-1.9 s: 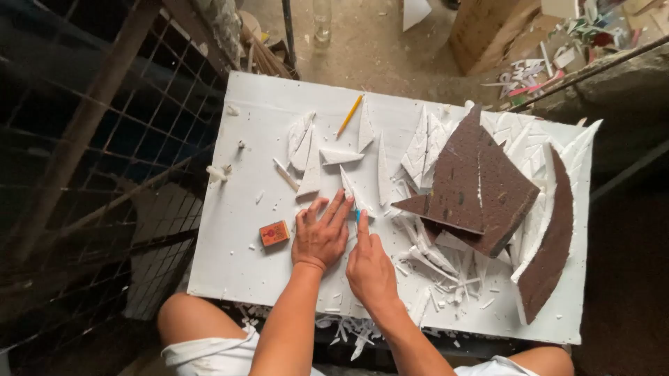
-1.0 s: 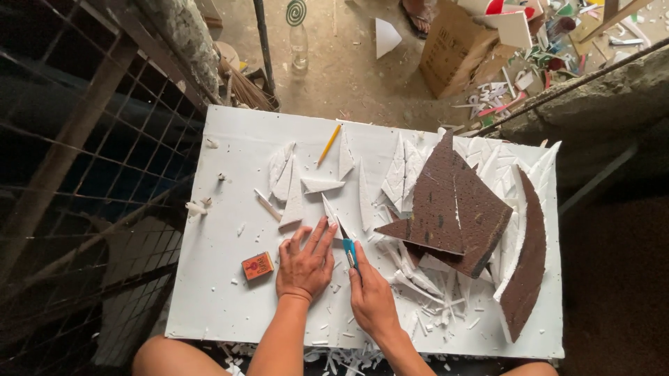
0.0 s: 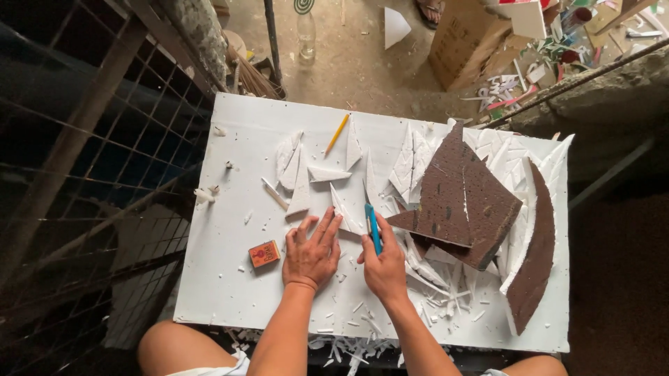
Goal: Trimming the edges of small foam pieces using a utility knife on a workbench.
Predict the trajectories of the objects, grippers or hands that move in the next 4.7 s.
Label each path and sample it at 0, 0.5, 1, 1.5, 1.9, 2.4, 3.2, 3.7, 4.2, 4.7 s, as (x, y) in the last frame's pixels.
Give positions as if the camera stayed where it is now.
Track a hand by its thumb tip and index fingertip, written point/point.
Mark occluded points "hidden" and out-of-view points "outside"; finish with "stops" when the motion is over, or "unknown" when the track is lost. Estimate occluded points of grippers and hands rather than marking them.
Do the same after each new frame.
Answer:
blue utility knife: (372, 222) (353, 209) (364, 240) (359, 222) (362, 223) (356, 247) (352, 243) (352, 243) (364, 256) (358, 248)
left hand: (333, 240)/(341, 216) (334, 240)/(339, 215) (336, 247)/(338, 226) (333, 243)/(327, 242) (333, 245)/(343, 222) (338, 245)/(344, 218) stops
right hand: (367, 237)/(374, 212) (347, 221)/(352, 196) (356, 250)/(364, 232) (354, 231)/(359, 214) (353, 229)/(361, 213) (356, 271)/(361, 237) (353, 269)/(359, 237) (352, 270)/(359, 238) (361, 277)/(372, 247) (356, 267)/(366, 238)

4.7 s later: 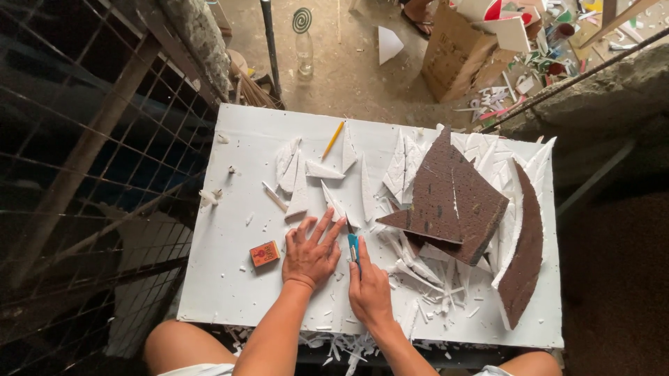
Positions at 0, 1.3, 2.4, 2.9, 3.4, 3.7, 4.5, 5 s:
blue utility knife: (353, 247) (360, 257) (351, 246) (358, 249) (354, 245) (361, 249) (348, 217) (355, 225)
right hand: (352, 265)/(361, 237) (357, 274)/(366, 247) (354, 267)/(355, 235) (359, 268)/(364, 240) (357, 265)/(360, 236) (361, 265)/(367, 235) (340, 223)/(344, 213) (343, 237)/(354, 227)

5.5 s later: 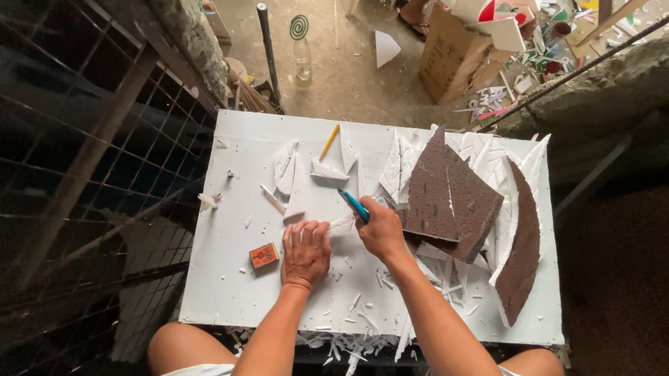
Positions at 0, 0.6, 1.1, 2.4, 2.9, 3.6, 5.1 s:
blue utility knife: (354, 205) (359, 213) (352, 247) (343, 242) (352, 249) (345, 245) (348, 226)
small pointed white foam piece: (341, 223) (337, 214) (330, 206) stops
right hand: (360, 218)/(358, 213) (349, 230)/(347, 218) (352, 262)/(355, 234) (348, 264)/(349, 236) (354, 266)/(357, 238) (349, 262)/(351, 236) (347, 238)/(348, 212)

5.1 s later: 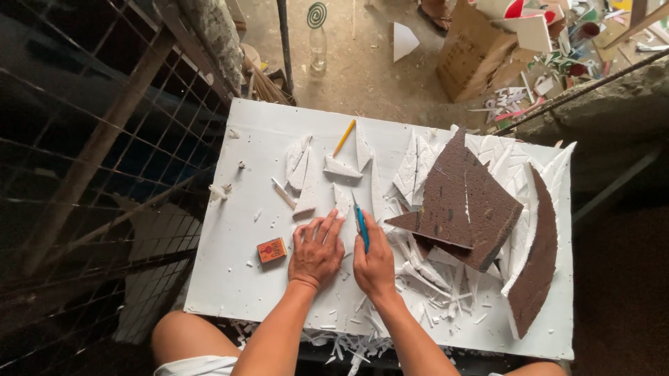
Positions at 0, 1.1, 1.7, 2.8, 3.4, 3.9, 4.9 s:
blue utility knife: (361, 225) (356, 230) (353, 223) (358, 229) (359, 230) (356, 226) (371, 205)
right hand: (359, 236)/(361, 210) (358, 250)/(360, 221) (356, 247)/(357, 217) (359, 249)/(365, 221) (362, 248)/(366, 220) (359, 244)/(362, 217) (357, 221)/(368, 207)

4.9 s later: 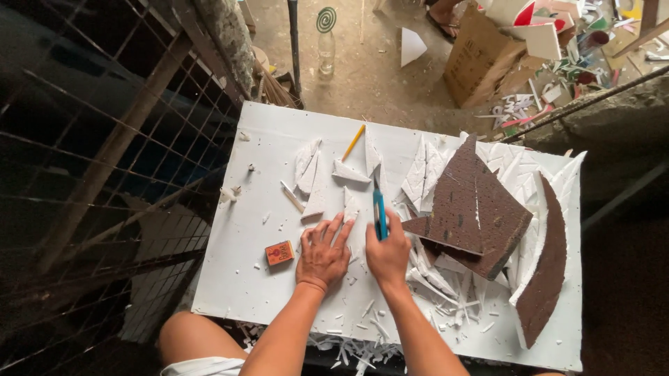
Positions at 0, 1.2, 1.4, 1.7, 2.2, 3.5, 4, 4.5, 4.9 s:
blue utility knife: (379, 211) (377, 232) (373, 227) (381, 236) (360, 273) (372, 235) (385, 237) (360, 270) (358, 267)
small pointed white foam piece: (351, 205) (356, 236) (355, 228) (355, 230) (357, 229) (360, 224) (366, 227) stops
thin white foam sliver: hidden hidden hidden hidden hidden hidden (352, 235) (349, 221) (347, 221)
left hand: (343, 246)/(353, 220) (339, 241)/(341, 234) (352, 244)/(349, 229) (353, 246)/(352, 228) (352, 243)/(353, 228) (350, 244)/(345, 228) (353, 221)/(351, 222) (357, 225)/(356, 219) (357, 226)/(355, 219)
right hand: (364, 227)/(376, 212) (365, 251)/(376, 248) (353, 244)/(366, 242) (375, 248)/(374, 243) (359, 268)/(358, 257) (361, 247)/(375, 229) (382, 248)/(382, 239) (362, 264)/(359, 248) (361, 262)/(355, 248)

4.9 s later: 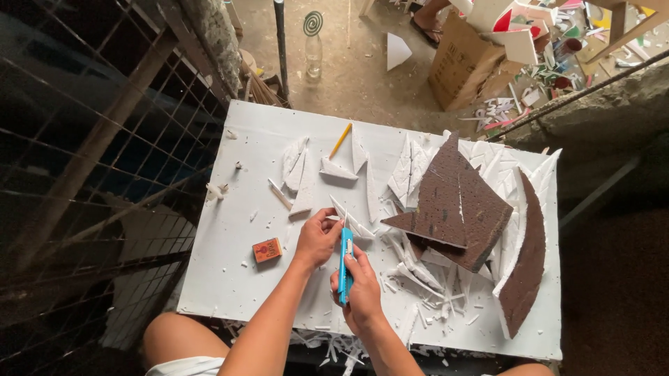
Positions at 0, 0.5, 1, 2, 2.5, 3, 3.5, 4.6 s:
blue utility knife: (345, 261) (342, 257) (340, 252) (343, 253) (340, 249) (341, 254) (341, 253) (336, 250)
right hand: (348, 256)/(343, 243) (346, 251)/(339, 241) (343, 245)/(337, 239) (346, 245)/(343, 254) (343, 242)/(340, 251) (344, 248)/(341, 255) (343, 246)/(341, 253) (339, 243)/(336, 249)

